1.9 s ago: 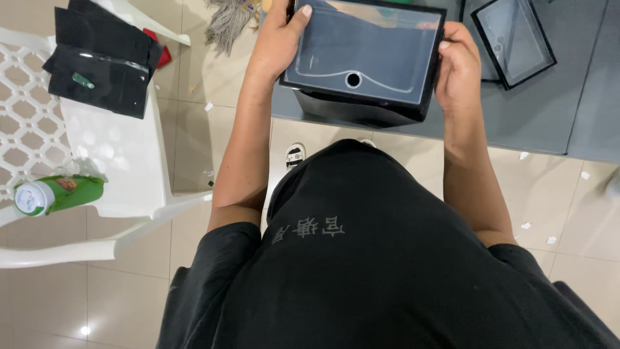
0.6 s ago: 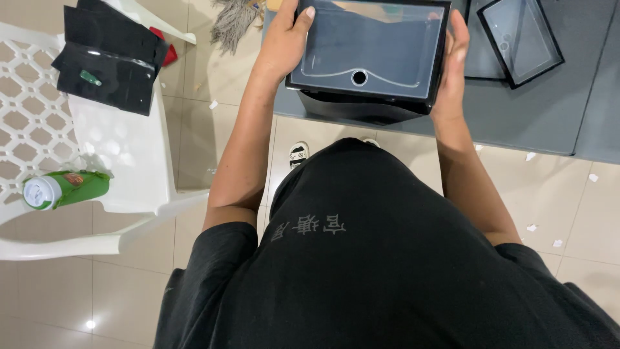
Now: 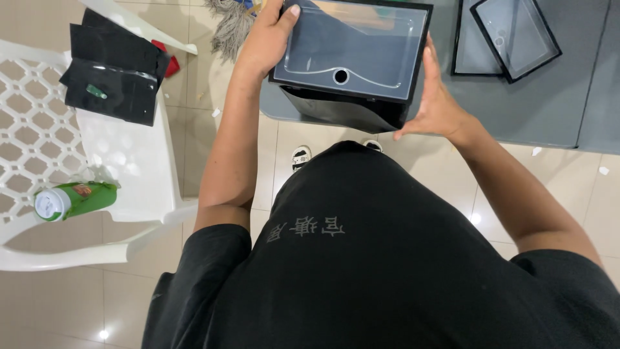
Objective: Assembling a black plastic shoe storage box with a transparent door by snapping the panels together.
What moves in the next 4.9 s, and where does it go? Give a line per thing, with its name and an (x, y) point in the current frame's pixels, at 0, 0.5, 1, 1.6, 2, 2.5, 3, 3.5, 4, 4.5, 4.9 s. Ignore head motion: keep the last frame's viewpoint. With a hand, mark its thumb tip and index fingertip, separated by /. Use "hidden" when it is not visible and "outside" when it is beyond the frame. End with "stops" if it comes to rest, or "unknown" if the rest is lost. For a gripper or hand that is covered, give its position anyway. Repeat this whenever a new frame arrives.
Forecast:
black-framed transparent door panel: (352, 48) (353, 52) (350, 50) (359, 33) (358, 6) (350, 32) (344, 49) (347, 57) (354, 57) (348, 53) (346, 55)
black plastic box body: (347, 107) (346, 107) (354, 108) (355, 98) (352, 85) (382, 73) (415, 97) (422, 98) (424, 98) (419, 94) (419, 93)
left hand: (293, 9)/outside (295, 11)/(295, 15) (307, 34)/(312, 21) (358, 86)/(370, 31) (350, 38)/(358, 2) (322, 16)/(325, 2) (321, 86)/(327, 63) (331, 98)/(332, 78) (336, 94)/(335, 77) (326, 95)/(329, 76) (327, 97)/(330, 77)
right hand: (396, 140)/(430, 48) (384, 142)/(418, 65) (393, 118)/(440, 34) (385, 93)/(429, 4) (390, 58)/outside (382, 65)/outside (348, 91)/(375, 25) (358, 126)/(354, 58) (363, 116)/(362, 53) (361, 111)/(360, 46) (360, 109)/(360, 45)

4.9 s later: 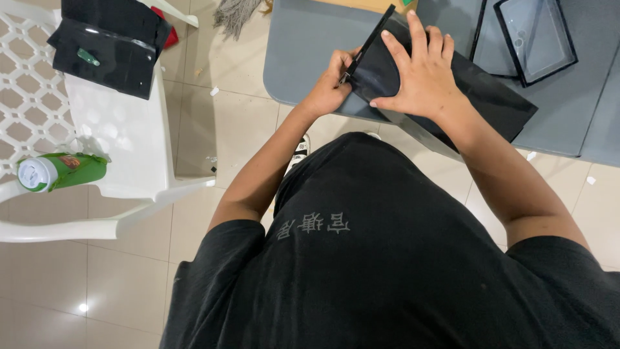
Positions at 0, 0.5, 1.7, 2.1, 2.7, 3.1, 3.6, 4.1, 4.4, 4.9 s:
black-framed transparent door panel: (368, 44) (367, 42) (367, 46) (363, 46) (353, 41) (351, 42) (348, 48) (351, 47) (355, 41) (378, 49)
black plastic box body: (443, 91) (442, 91) (450, 104) (442, 94) (431, 95) (426, 94) (423, 96) (426, 94) (427, 90) (456, 119)
left hand: (343, 86)/(350, 65) (351, 82)/(354, 58) (357, 74)/(357, 52) (357, 58)/(357, 51) (340, 56)/(346, 35) (337, 58)/(344, 39) (335, 64)/(343, 41) (340, 67)/(350, 40) (343, 61)/(352, 36) (363, 68)/(374, 47)
right hand: (378, 102)/(387, 35) (373, 102)/(384, 45) (392, 132)/(394, 76) (393, 118)/(390, 61) (386, 120)/(384, 61) (384, 122)/(383, 62) (380, 124)/(378, 64) (381, 119)/(380, 60) (381, 116)/(381, 55) (390, 109)/(401, 44)

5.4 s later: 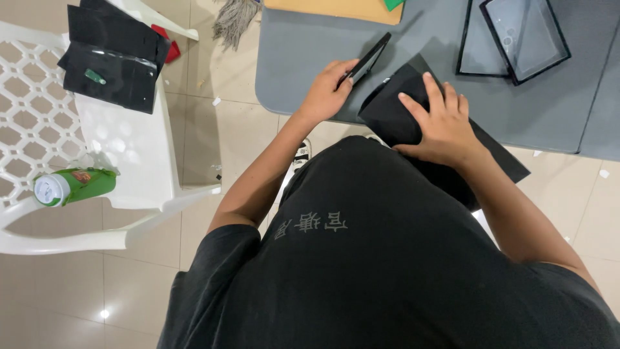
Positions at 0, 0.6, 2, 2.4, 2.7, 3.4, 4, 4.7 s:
black-framed transparent door panel: (364, 63) (368, 62) (274, 66) (212, 80) (208, 75) (201, 56) (164, 55) (198, 57)
black plastic box body: (444, 136) (459, 129) (360, 85) (290, 70) (272, 61) (280, 42) (232, 47) (261, 72)
left hand: (350, 81)/(356, 62) (354, 81)/(359, 59) (273, 102)/(277, 80) (223, 108)/(207, 81) (220, 101)/(207, 84) (210, 73)/(202, 64) (203, 61)/(155, 36) (248, 81)/(234, 29)
right hand: (397, 151)/(400, 97) (402, 145)/(404, 87) (359, 130)/(323, 84) (298, 113)/(254, 74) (289, 107)/(242, 71) (282, 92)/(234, 52) (248, 81)/(206, 1) (287, 76)/outside

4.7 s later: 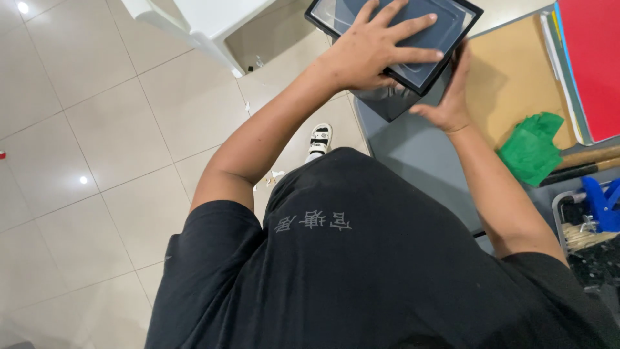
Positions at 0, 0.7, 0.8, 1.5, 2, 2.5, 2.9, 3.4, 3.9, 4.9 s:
black-framed transparent door panel: (394, 29) (389, 34) (387, 34) (397, 32) (409, 32) (407, 35) (420, 32) (420, 36) (422, 36) (435, 53)
black plastic box body: (399, 89) (395, 92) (394, 91) (403, 90) (403, 78) (400, 78) (397, 69) (390, 70) (391, 71) (422, 79)
left hand: (389, 84)/(438, 56) (372, 85)/(419, 50) (368, 85)/(417, 52) (403, 129)/(421, 68) (401, 96)/(404, 70) (394, 97)/(398, 71) (400, 108)/(396, 67) (397, 102)/(389, 58) (393, 94)/(388, 56) (420, 123)/(423, 94)
right hand: (407, 115)/(465, 44) (456, 37)/(457, 27) (457, 35)/(459, 28) (473, 22)/(463, 18) (482, 25)/(472, 18) (479, 32)/(471, 25) (487, 43)/(480, 33) (486, 46)/(479, 37) (486, 52)/(480, 43) (514, 89)/(487, 85)

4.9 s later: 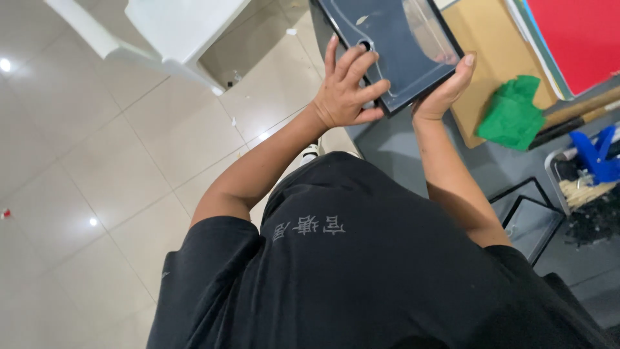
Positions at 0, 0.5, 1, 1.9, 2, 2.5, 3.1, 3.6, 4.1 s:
black-framed transparent door panel: (389, 41) (422, 71) (452, 95) (438, 77) (430, 83) (439, 111) (445, 100) (436, 105) (442, 99)
black plastic box body: (383, 68) (405, 87) (416, 104) (409, 95) (406, 101) (426, 132) stops
left hand: (387, 112)/(385, 83) (395, 146)/(426, 127) (428, 158)/(456, 148) (421, 153)/(452, 124) (426, 153)/(454, 122) (458, 181)/(472, 152) (441, 170)/(461, 142) (445, 169)/(461, 140) (459, 170)/(473, 139)
right hand: (475, 61)/(450, 62) (515, 102)/(494, 93) (529, 164)/(520, 128) (423, 147)/(469, 132) (425, 151)/(466, 135) (460, 175)/(481, 152) (468, 169)/(493, 138) (487, 156)/(490, 135) (499, 153)/(493, 134)

